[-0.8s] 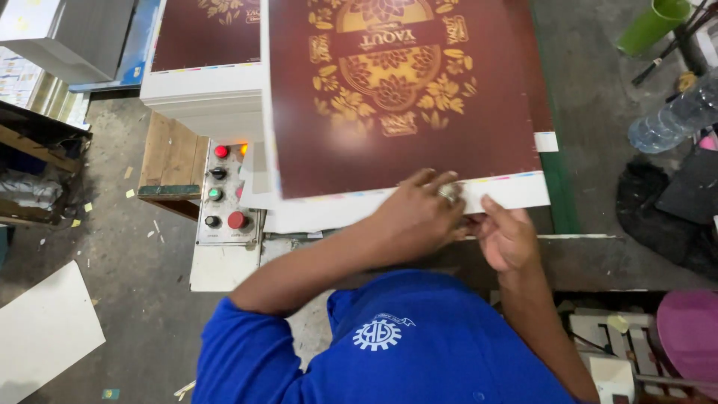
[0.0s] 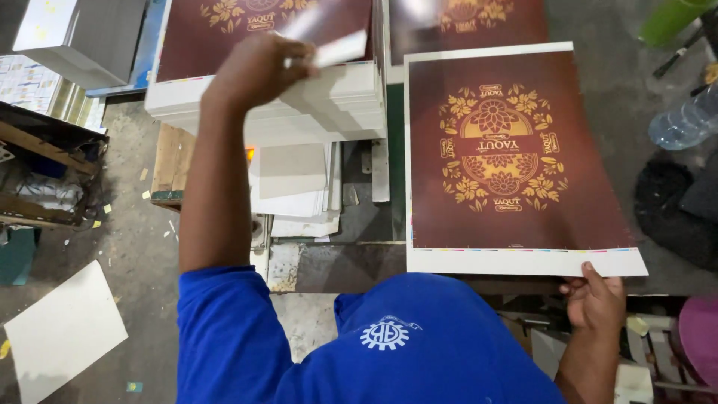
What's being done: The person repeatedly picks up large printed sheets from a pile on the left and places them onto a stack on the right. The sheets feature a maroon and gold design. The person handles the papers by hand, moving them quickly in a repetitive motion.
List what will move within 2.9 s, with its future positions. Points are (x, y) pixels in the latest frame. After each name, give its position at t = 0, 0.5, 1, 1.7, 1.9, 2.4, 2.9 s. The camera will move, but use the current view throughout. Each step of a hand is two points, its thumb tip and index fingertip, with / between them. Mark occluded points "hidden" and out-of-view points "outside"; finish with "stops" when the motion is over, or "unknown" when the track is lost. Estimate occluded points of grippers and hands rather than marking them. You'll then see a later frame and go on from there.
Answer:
maroon and gold printed sheet: (498, 151) (497, 136) (490, 89) (490, 89) (490, 89) (490, 89) hidden
maroon and gold printed sheet: (252, 20) (298, 38) (330, 65) (452, 97) (488, 116) (497, 155) (480, 106)
maroon and gold printed sheet: hidden hidden (254, 26) (254, 26) (254, 26) (224, 36) (301, 53)
left hand: (314, 70)/(311, 55) (337, 107)/(336, 103) (422, 190)/(416, 174) (349, 94)/(347, 81) (333, 100)/(317, 57) (297, 44)/(297, 43) (357, 114)/(355, 110)
right hand: (585, 264)/(591, 257) (565, 243)/(571, 235) (520, 220)/(523, 206) (556, 237)/(557, 226) (576, 257)/(577, 253) (580, 268)/(584, 259) (565, 200)/(562, 194)

